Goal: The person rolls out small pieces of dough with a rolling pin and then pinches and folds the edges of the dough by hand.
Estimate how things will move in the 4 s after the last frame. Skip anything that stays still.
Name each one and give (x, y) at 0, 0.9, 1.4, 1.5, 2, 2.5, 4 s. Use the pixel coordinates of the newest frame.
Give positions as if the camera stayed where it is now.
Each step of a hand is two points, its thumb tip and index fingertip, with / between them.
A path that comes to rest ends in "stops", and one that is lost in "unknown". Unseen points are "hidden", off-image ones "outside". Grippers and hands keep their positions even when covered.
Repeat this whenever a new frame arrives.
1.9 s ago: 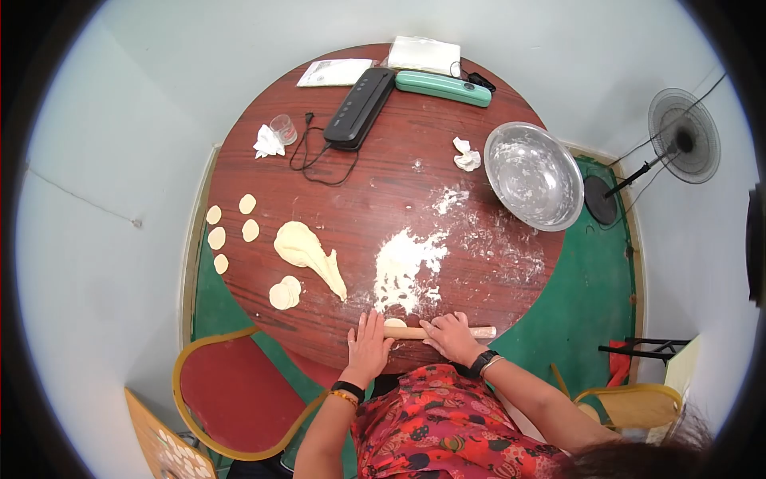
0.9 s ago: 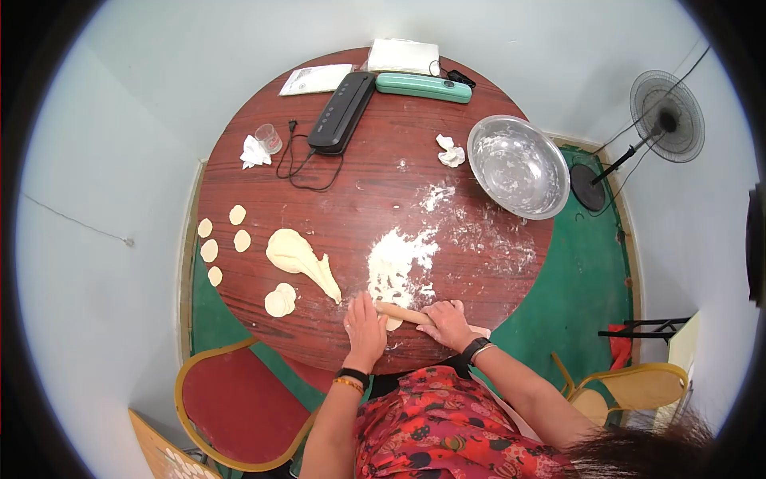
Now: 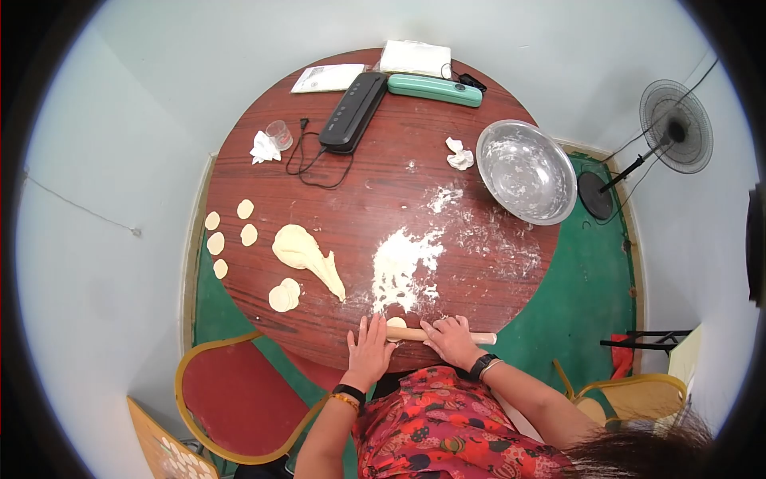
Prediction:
wooden rolling pin: (434, 335) (440, 314) (435, 338) (436, 337) (438, 324) (439, 318) (442, 327)
left hand: (392, 345)/(382, 320) (392, 344)/(393, 331) (393, 347)/(387, 324) (392, 345)/(386, 319) (397, 315)/(393, 287) (393, 331)/(393, 318) (385, 344)/(385, 330)
right hand: (427, 343)/(424, 325) (432, 323)/(433, 306) (430, 347)/(426, 329) (430, 344)/(427, 322) (429, 326)/(430, 309) (428, 325)/(434, 310) (432, 336)/(432, 318)

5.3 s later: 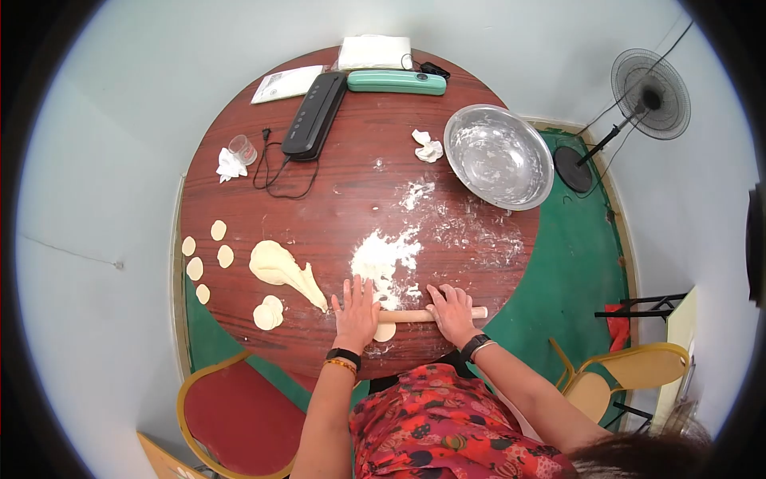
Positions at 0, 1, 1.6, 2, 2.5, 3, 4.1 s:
wooden rolling pin: (426, 316) (429, 311) (425, 340) (425, 327) (430, 314) (425, 335) (428, 318)
left hand: (378, 305)/(367, 281) (378, 339)/(376, 328) (379, 353)/(368, 332) (378, 320)/(369, 296) (376, 339)/(374, 324) (387, 364)/(380, 348) (376, 353)/(369, 337)
right hand: (430, 307)/(430, 286) (422, 321)/(425, 306) (421, 349)/(418, 334) (420, 331)/(417, 312) (423, 324)/(424, 307) (421, 345)/(419, 330) (419, 328)/(417, 310)

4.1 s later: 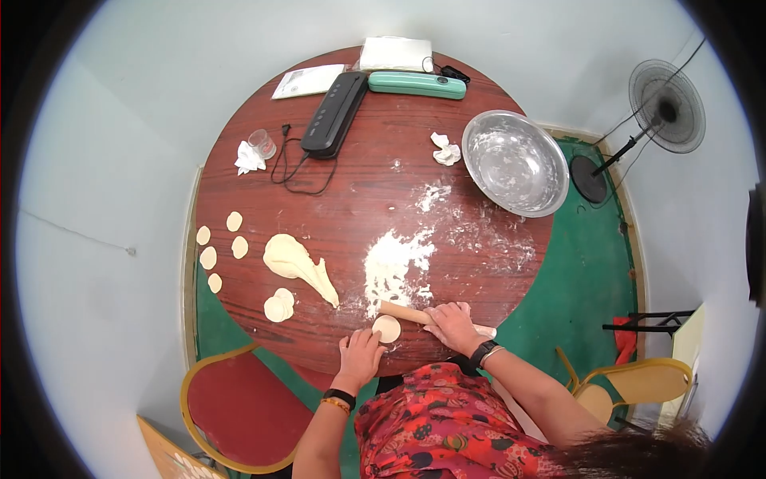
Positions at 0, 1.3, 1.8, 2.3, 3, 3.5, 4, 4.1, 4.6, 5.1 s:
wooden rolling pin: (437, 320) (438, 325) (430, 339) (435, 317) (443, 325) (442, 331) stops
round dough wrapper: (385, 328) (384, 334) (385, 331) (385, 331) (388, 327) (327, 321) (276, 309) stops
left hand: (384, 351)/(378, 334) (385, 358)/(382, 342) (386, 351)/(379, 325) (379, 304)/(366, 284) (382, 328)/(381, 325) (320, 321)/(311, 310) (276, 325)/(264, 320) (286, 326)/(275, 318) (336, 292)/(316, 299) (326, 291)/(330, 292)
right hand: (427, 328)/(427, 311) (430, 332)/(432, 317) (422, 349)/(419, 330) (425, 327)/(429, 309) (436, 331)/(440, 316) (437, 336)/(441, 321) stops

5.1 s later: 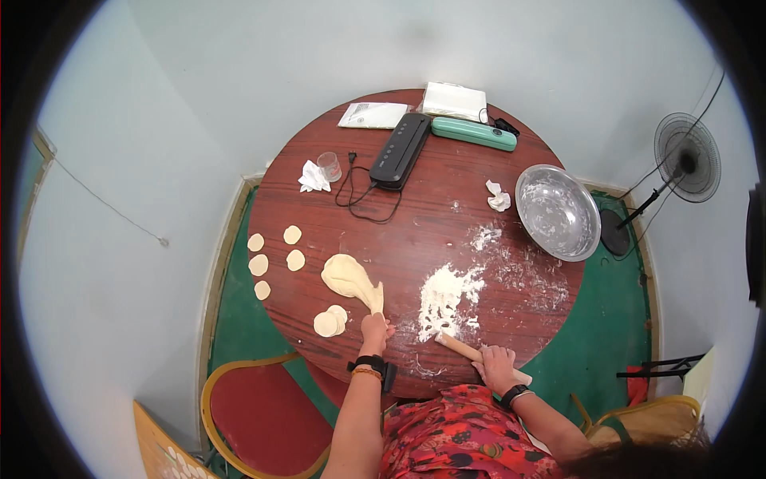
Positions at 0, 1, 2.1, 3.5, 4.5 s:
left hand: (381, 313)/(383, 315) (386, 317)/(394, 323) (390, 322)/(400, 326) (380, 349)/(383, 356) (384, 327)/(414, 316)
right hand: (474, 365)/(481, 350) (473, 364)/(480, 350) (453, 346)/(457, 331) (376, 319)/(372, 327) (382, 359)/(385, 321)

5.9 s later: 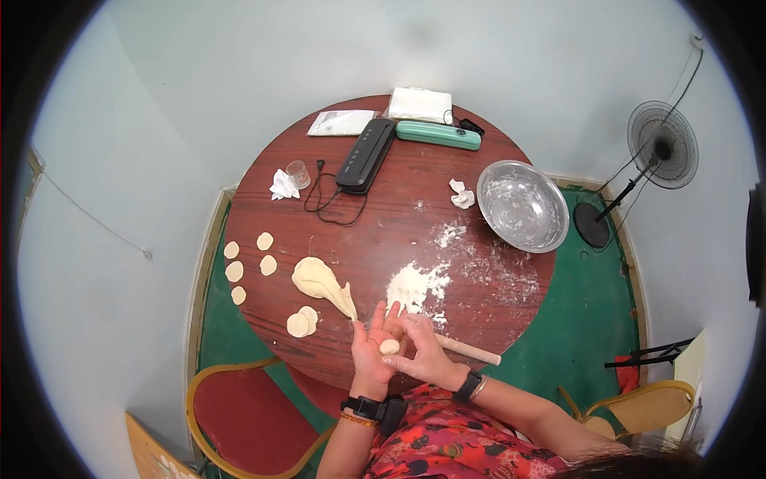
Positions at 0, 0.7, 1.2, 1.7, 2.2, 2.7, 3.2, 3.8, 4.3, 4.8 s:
small piece of dough: (389, 346) (400, 343) (391, 364) (350, 376) (313, 385) (312, 387) (335, 361) hidden hidden (388, 344)
tiny dough scrap: hidden hidden hidden (374, 368) (346, 317) (344, 323) stops
left hand: (352, 319)/(386, 302) (394, 341)/(398, 332) (385, 358)/(385, 355) (360, 380)/(359, 375) (308, 380)/(312, 367) (303, 376)/(299, 364) (329, 352)/(325, 337) (333, 338)/(356, 313) (348, 329)/(369, 317) (393, 342)/(393, 338)
right hand: (391, 350)/(393, 319) (403, 350)/(400, 334) (392, 366)/(391, 361) (372, 360)/(371, 360) (344, 317)/(345, 314) (353, 310)/(353, 303) (327, 335)/(326, 316) (351, 348)/(350, 312) (361, 361)/(359, 324) (413, 336)/(417, 310)

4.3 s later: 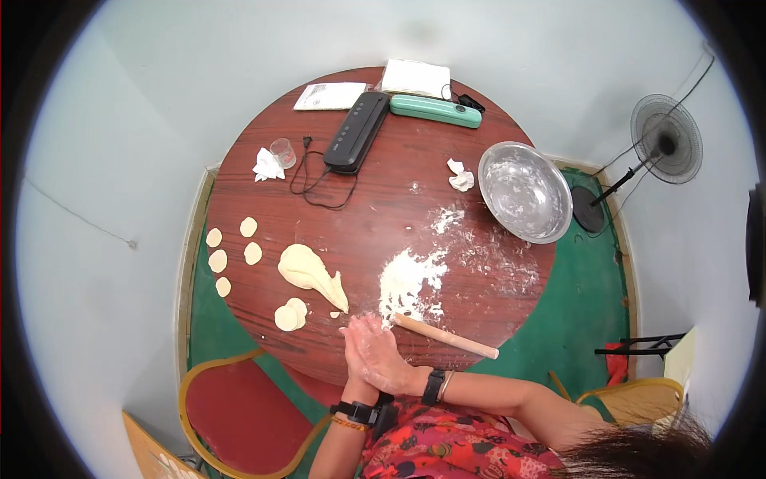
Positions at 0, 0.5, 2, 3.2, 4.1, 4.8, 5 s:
wooden rolling pin: (445, 336) (446, 338) (462, 327) (437, 347) (434, 346) (440, 333) (443, 332)
small piece of dough: hidden (383, 341) (399, 323) (391, 341) (393, 334) stops
left hand: (340, 328)/(362, 312) (388, 340)/(388, 334) (403, 324)/(397, 320) (386, 338)/(378, 334) (385, 341)/(379, 334) (385, 326)/(379, 320) (391, 335)/(387, 336)
right hand: (356, 366)/(353, 325) (410, 332)/(414, 304) (445, 323)/(444, 305) (425, 350)/(420, 330) (421, 352)/(414, 333) (427, 340)/(427, 322) (429, 338)/(430, 321)

